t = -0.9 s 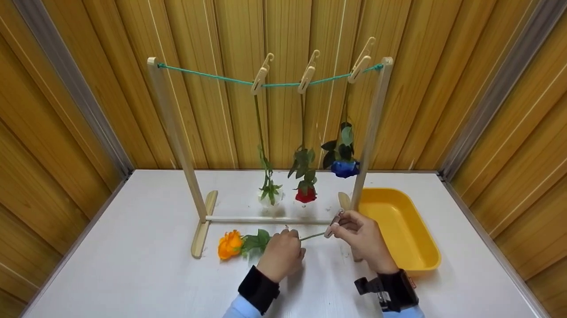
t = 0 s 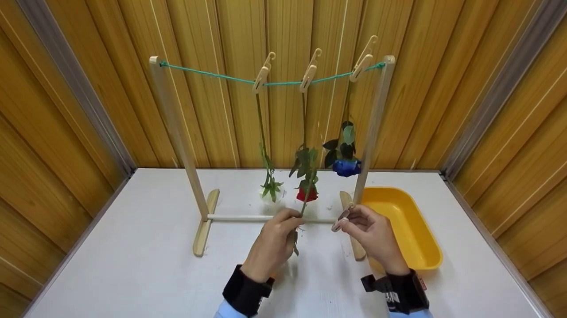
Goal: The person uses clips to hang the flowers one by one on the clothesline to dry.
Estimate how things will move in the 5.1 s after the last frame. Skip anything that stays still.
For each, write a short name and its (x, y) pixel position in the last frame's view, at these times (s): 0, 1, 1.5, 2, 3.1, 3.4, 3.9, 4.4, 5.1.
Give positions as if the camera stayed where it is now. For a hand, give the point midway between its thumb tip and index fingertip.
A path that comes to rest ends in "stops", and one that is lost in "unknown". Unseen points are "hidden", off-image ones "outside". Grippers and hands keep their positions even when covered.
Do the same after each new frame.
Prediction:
orange rose with green stem: (295, 235) (296, 234) (298, 240) (299, 241) (299, 242) (297, 236) (292, 226) (291, 224) (289, 221)
small grayish clip: (341, 219) (344, 218) (342, 219) (342, 219) (340, 220) (338, 221) (334, 220) (322, 211) (322, 178)
left hand: (303, 227) (287, 235) (284, 244) (282, 242) (269, 239) (269, 224) (274, 211) (283, 204) (289, 188)
right hand: (346, 222) (348, 221) (347, 222) (346, 222) (343, 224) (342, 225) (336, 227) (325, 218) (326, 183)

